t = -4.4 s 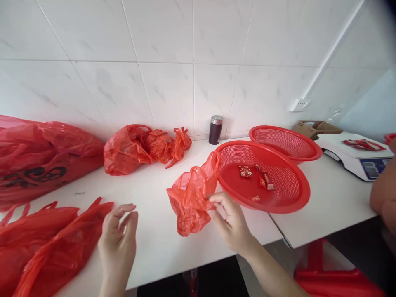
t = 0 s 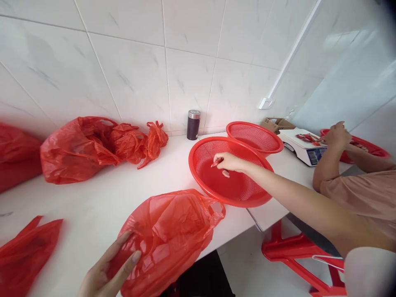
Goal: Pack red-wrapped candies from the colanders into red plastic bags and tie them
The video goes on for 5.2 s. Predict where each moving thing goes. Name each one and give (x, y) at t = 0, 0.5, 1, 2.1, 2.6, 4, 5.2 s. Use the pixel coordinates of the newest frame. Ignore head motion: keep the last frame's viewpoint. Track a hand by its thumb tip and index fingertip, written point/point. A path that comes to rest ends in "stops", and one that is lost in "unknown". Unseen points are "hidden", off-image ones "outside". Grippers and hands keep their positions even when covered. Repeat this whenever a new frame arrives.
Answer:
small red plastic bag: (167, 235) (165, 237) (161, 239) (109, 257) (126, 272) (105, 257) (127, 225)
handful of red-wrapped candies: (222, 167) (164, 229) (164, 229) hidden hidden hidden hidden
small wrapped candy: hidden (227, 168) (215, 165) hidden hidden hidden hidden
left hand: (136, 249)/(131, 230) (143, 237)/(136, 221) (127, 248)/(127, 245) unknown
right hand: (220, 170)/(215, 167) (181, 190)/(178, 184) (205, 166)/(206, 168) (202, 147)/(196, 152) (109, 177)/(60, 178) (137, 193)/(143, 203) (145, 196)/(146, 198)

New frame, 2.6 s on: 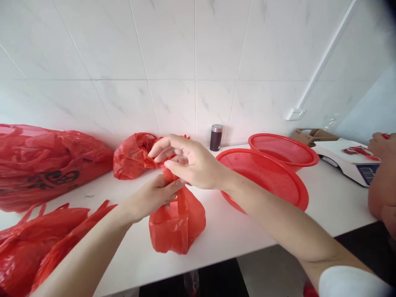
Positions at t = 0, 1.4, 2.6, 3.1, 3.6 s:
small red plastic bag: (177, 221) (152, 229) (161, 216) (161, 216) (173, 213)
left hand: (185, 179)/(177, 191) (122, 225)/(131, 227) (145, 214)/(154, 206) (129, 218)/(132, 232) (168, 208)/(167, 205)
right hand: (172, 165)/(157, 161) (173, 188)/(176, 196) (175, 195)/(176, 197) (187, 184)/(186, 188) (189, 185)/(192, 185)

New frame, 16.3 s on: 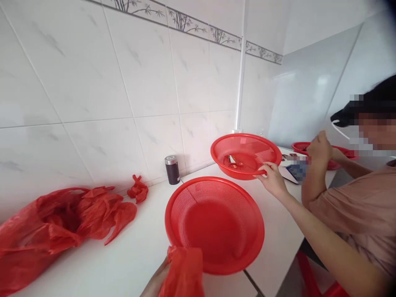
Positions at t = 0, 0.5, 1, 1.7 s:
small red plastic bag: hidden (185, 284) outside outside
red plastic colander: (246, 155) (232, 191) (220, 249) (201, 231)
right hand: (257, 175)/(259, 173) (292, 228)/(284, 224) (267, 296)/(261, 286) (148, 296)/(150, 291)

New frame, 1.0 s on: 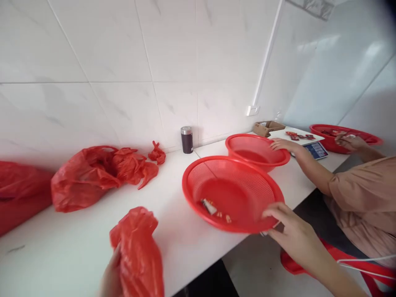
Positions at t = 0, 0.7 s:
small red plastic bag: (188, 228) (158, 260)
red plastic colander: (233, 194) (223, 176)
right hand: (266, 223)/(262, 217) (183, 211)/(184, 209)

